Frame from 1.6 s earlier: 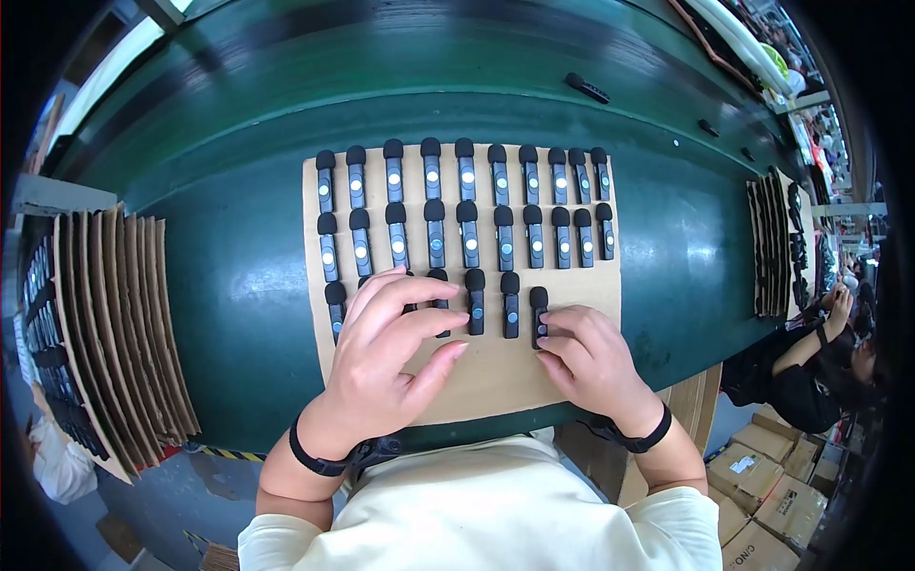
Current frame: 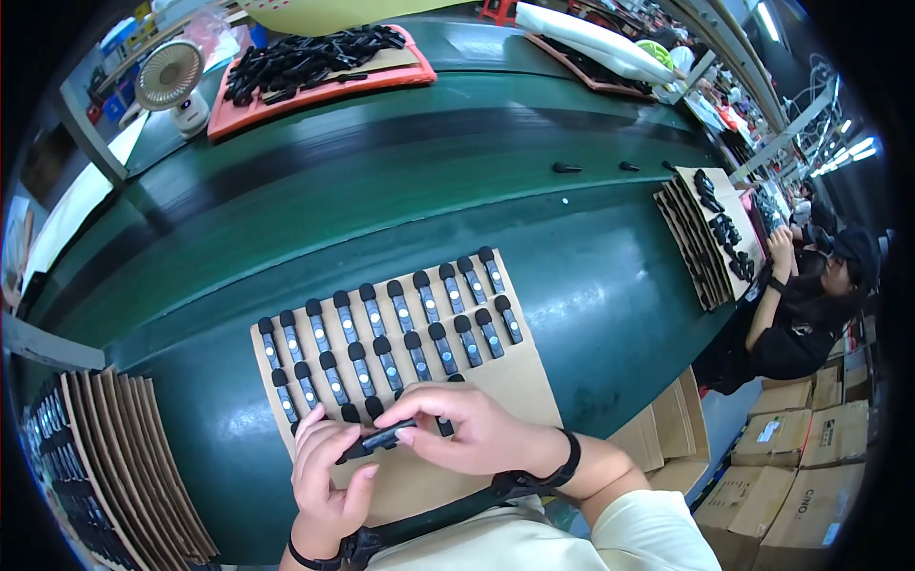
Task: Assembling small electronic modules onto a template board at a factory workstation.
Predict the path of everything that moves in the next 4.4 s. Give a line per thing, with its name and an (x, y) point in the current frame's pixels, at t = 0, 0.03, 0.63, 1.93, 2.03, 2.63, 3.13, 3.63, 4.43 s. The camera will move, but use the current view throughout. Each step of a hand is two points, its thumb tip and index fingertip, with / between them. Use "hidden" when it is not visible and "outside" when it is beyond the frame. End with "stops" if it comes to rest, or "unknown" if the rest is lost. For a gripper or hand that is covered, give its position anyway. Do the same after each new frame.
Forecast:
small black clip-on microphone: (377, 440) (377, 444) (375, 438) (387, 447) (389, 450) (346, 492) (379, 469) (472, 410) (450, 398)
left hand: (375, 457)/(355, 431) (377, 461)/(357, 434) (400, 456)/(379, 431) (404, 454)/(392, 437) (404, 455)/(392, 438) (407, 472)/(391, 451) (409, 463)/(391, 431) (396, 455)/(389, 435) (383, 446)/(382, 432)
right hand: (402, 439)/(380, 421) (399, 447)/(378, 428) (416, 453)/(404, 422) (415, 455)/(406, 436) (419, 454)/(409, 438) (418, 469)/(409, 449) (459, 455)/(453, 436) (516, 428)/(505, 419) (484, 248)/(467, 222)

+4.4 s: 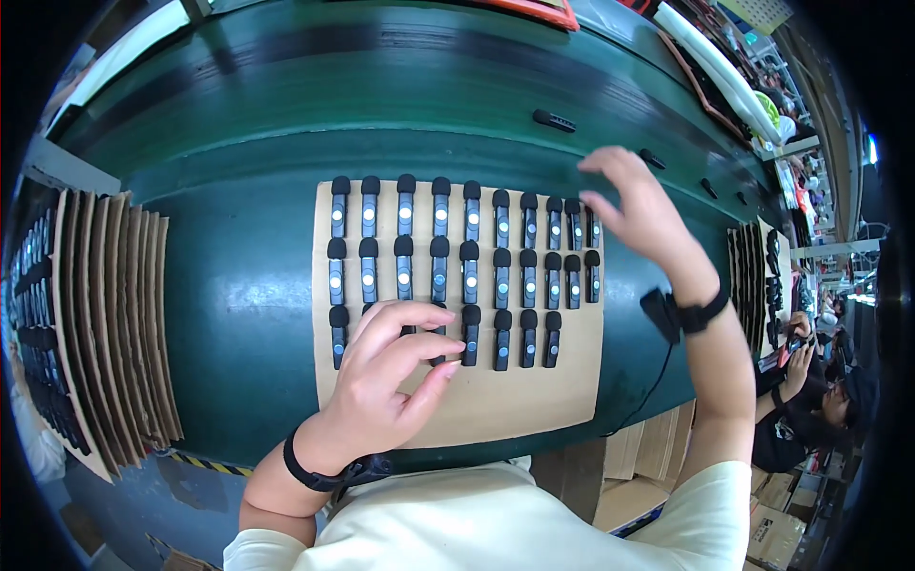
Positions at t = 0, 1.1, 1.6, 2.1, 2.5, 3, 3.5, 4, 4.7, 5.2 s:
small black clip-on microphone: (555, 121) (457, 353) (464, 368) (467, 369) (474, 367) (580, 345) (574, 337) stops
small black clip-on microphone: (652, 158) (652, 158) (652, 158) (652, 158) (652, 158) (652, 158) (652, 158) (652, 158) (470, 300) (476, 370)
left hand: (441, 365)/(452, 348) (444, 370)/(443, 331) (453, 380)/(459, 347) (451, 379)/(452, 357) (454, 374)/(457, 354) (440, 368)/(447, 352) (441, 365)/(447, 352) (436, 360)/(445, 345) (441, 349)/(431, 300) (461, 386)/(454, 353)
right hand: (594, 198)/(589, 167) (491, 360)/(484, 332) (488, 378)/(493, 344) (478, 379)/(487, 351) (494, 382)/(497, 360) (583, 375)/(588, 369) (578, 365)/(581, 355) (582, 174)/(580, 146) (514, 304)/(491, 284) (478, 385)/(479, 348)

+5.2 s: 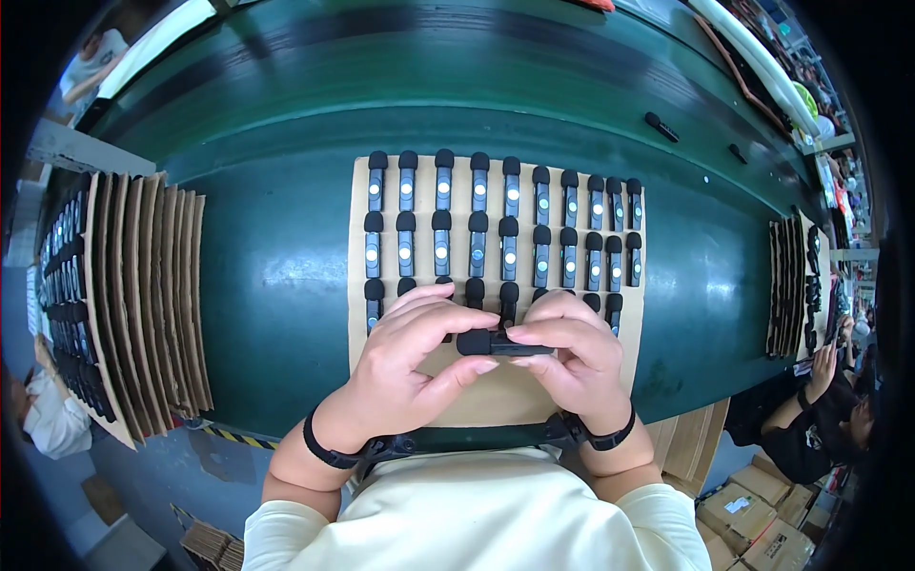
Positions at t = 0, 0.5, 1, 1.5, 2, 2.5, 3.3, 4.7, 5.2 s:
small black clip-on microphone: (505, 343) (511, 346) (512, 351) (566, 358) (634, 336) (632, 313) stops
small black clip-on microphone: (661, 127) (661, 127) (661, 127) (661, 127) (661, 127) (661, 127) (661, 127) (454, 134) (411, 412)
small black clip-on microphone: (738, 153) (738, 153) (738, 153) (738, 153) (738, 153) (738, 153) (738, 153) (684, 199) (503, 478)
left hand: (491, 362)/(486, 327) (489, 361)/(489, 333) (492, 364)/(489, 337) (484, 366)/(482, 341) (474, 352)/(473, 338) (474, 349)/(471, 338) (409, 157)/(404, 150) (441, 128)/(452, 117) (381, 429)/(391, 404)
right hand: (509, 362)/(511, 323) (511, 361)/(520, 331) (511, 369)/(517, 340) (551, 371)/(558, 343) (624, 369)/(630, 360) (624, 347)/(630, 335) (705, 253)/(716, 225) (674, 224)/(666, 199) (509, 427)/(517, 400)

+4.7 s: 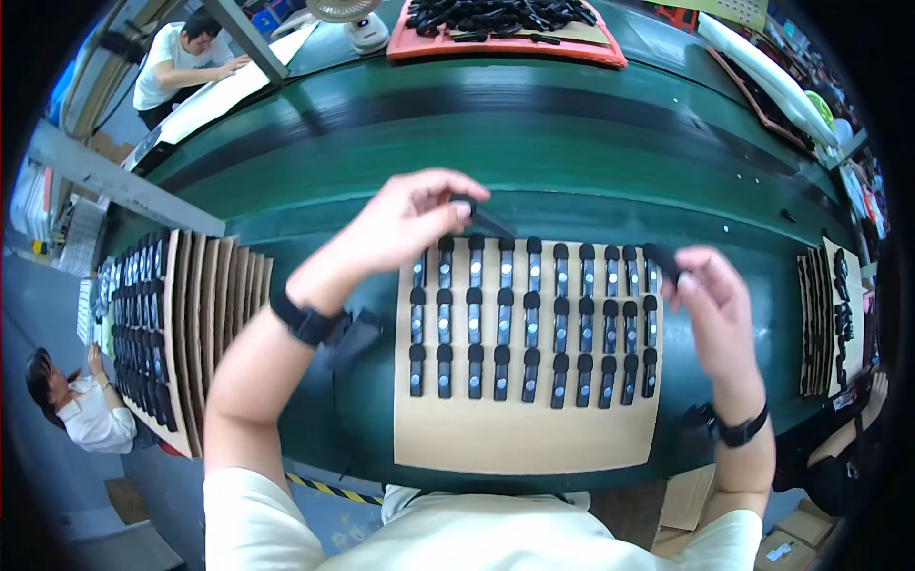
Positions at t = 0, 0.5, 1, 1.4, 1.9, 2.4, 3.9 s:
small black clip-on microphone: (482, 217) (433, 462) (431, 462) (436, 454) (439, 455) (440, 459) (408, 463)
small black clip-on microphone: (668, 266) (521, 472) (498, 473) (506, 452) (511, 454) (510, 458) (435, 462)
left hand: (469, 215)/(478, 203) (413, 465)/(422, 446) (433, 469)/(428, 448) (445, 461)/(438, 440) (448, 465)/(441, 445) (449, 468)/(443, 447) (419, 465)/(422, 452)
right hand: (677, 283)/(670, 260) (524, 472)/(531, 448) (501, 471)/(507, 447) (505, 460)/(510, 436) (509, 464)/(517, 440) (510, 463)/(511, 442) (464, 472)/(455, 457)

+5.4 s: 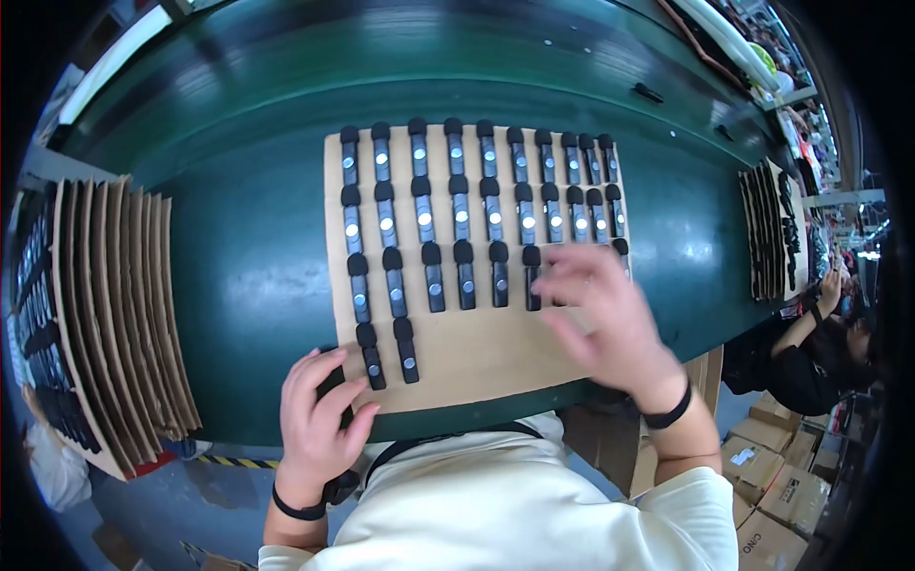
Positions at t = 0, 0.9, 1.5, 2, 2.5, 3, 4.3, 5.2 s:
small black clip-on microphone: (648, 93) (636, 91) (493, 438) (465, 434) (474, 398) (474, 395) (461, 397) (455, 362)
left hand: (369, 401)/(358, 383) (372, 371)/(366, 354) (473, 420)/(456, 370) (465, 417)/(448, 389) (452, 399)/(450, 371) (449, 397)/(455, 372) (455, 402)/(447, 374) (416, 387)/(407, 365)
right hand: (555, 314)/(545, 290) (651, 111)/(644, 98) (490, 410)/(485, 372) (468, 418)/(467, 385) (467, 397)/(467, 365) (468, 396)/(475, 369) (469, 397)/(470, 375) (475, 385)/(468, 370)

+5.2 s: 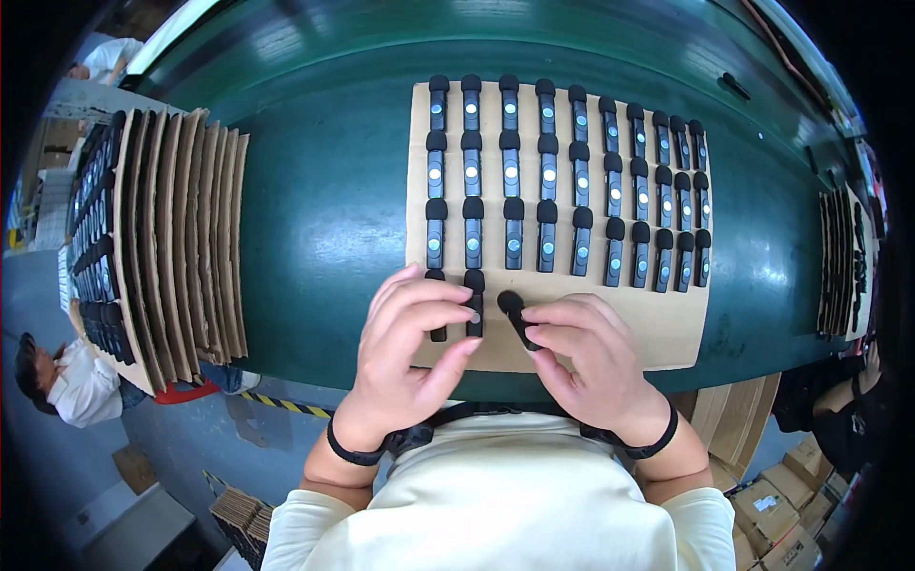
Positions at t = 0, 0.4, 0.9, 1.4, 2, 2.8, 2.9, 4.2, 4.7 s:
small black clip-on microphone: (519, 320) (510, 314) (514, 295) stops
small black clip-on microphone: (735, 86) (735, 86) (735, 86) (735, 86) (720, 74) (546, 361) (540, 360) (550, 351) (548, 322)
left hand: (474, 345)/(469, 319) (421, 330)/(412, 309) (412, 316)/(400, 296) (404, 292)/(398, 276) (426, 299)/(419, 285) (529, 381)/(532, 332) (527, 378)/(532, 331) (534, 358)/(533, 333) (456, 330)/(450, 312)
right hand: (534, 354)/(531, 335) (524, 360)/(510, 343) (613, 313)/(613, 282) (731, 97)/(732, 83) (735, 117)/(724, 97) (556, 373)/(557, 339) (552, 373)/(553, 338) (556, 367)/(554, 342) (555, 363)/(546, 348)

